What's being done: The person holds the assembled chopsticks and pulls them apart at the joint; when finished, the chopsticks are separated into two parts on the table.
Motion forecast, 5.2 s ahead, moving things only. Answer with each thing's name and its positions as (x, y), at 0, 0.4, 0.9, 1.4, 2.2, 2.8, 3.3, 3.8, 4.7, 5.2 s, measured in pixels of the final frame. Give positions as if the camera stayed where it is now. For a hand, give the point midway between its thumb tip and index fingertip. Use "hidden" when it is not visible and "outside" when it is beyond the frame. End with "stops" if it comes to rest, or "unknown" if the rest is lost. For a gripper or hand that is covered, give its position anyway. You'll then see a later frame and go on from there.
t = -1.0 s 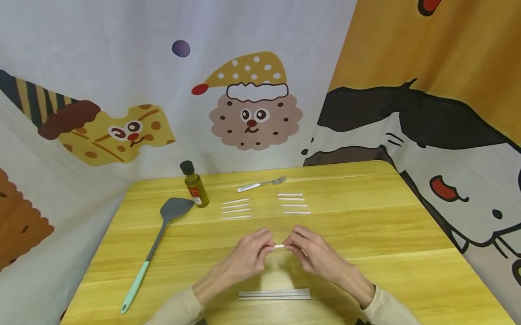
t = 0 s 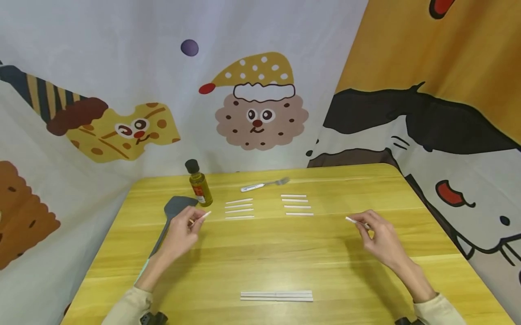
white chopstick: (357, 223) (350, 219) (325, 216) (307, 219) (300, 219) stops
white chopstick tip half: (200, 218) (209, 219) (228, 218) (239, 224) stops
left hand: (206, 219) (214, 218) (231, 220) (243, 225) (243, 226) (248, 228) (260, 258) (264, 286) (264, 292) (264, 287)
right hand: (356, 224) (350, 220) (324, 217) (305, 219) (297, 220) (297, 226) (291, 257) (284, 287) (281, 295) (280, 287)

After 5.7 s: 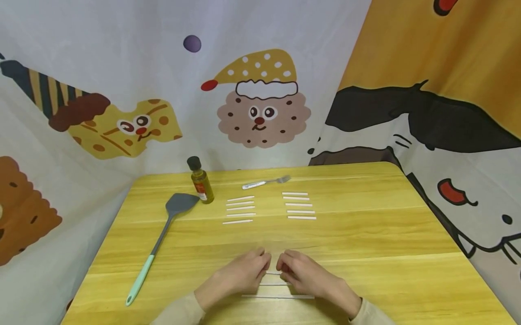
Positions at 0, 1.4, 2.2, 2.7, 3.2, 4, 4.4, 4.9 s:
white chopstick: (274, 273) (335, 233) (308, 224) stops
white chopstick tip half: hidden (207, 221) (230, 226) (237, 228) stops
left hand: (266, 273) (216, 224) (235, 227) (243, 229) (245, 231) (246, 230) (258, 247) (275, 275)
right hand: (282, 275) (325, 233) (303, 225) (298, 224) (297, 225) (297, 226) (294, 246) (284, 275)

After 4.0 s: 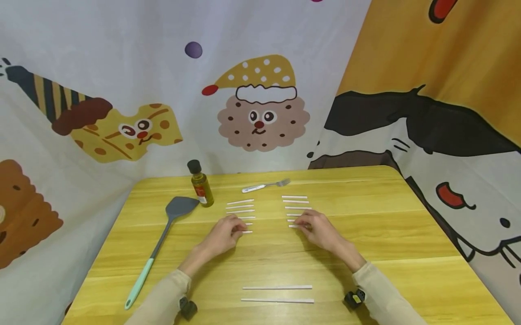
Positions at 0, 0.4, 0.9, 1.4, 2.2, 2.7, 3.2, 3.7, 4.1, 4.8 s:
white chopstick: (278, 287) (278, 287) (278, 287) (277, 286) (276, 274) (274, 271) (275, 268) (277, 266) (279, 262) (279, 259)
left hand: (246, 233) (257, 250) (275, 278) (275, 285) (273, 279) (272, 276) (271, 274) (271, 272) (273, 267) (273, 263)
right hand: (297, 229) (294, 248) (283, 278) (282, 287) (282, 277) (279, 276) (282, 273) (283, 271) (285, 266) (286, 264)

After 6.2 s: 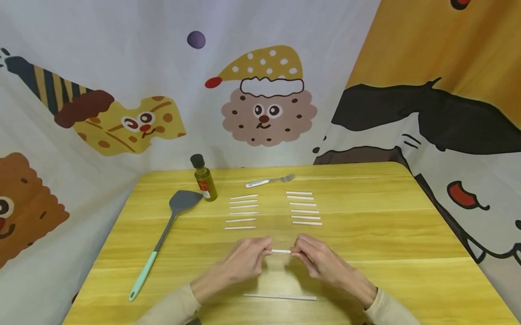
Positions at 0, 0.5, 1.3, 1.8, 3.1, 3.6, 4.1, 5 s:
white chopstick: (281, 251) (280, 249) (281, 254) (359, 233) (310, 229) stops
right hand: (294, 257) (287, 253) (286, 259) (356, 232) (305, 229) (303, 231) (306, 227) (294, 278)

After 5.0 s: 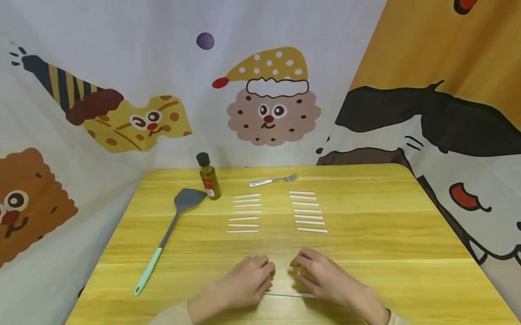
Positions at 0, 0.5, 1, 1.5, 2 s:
white chopstick: (283, 293) (282, 293) (282, 266) (279, 246) (278, 256)
left hand: (273, 283) (273, 293) (273, 271) (274, 251) (273, 259)
right hand: (297, 275) (292, 297) (294, 268) (288, 250) (286, 258)

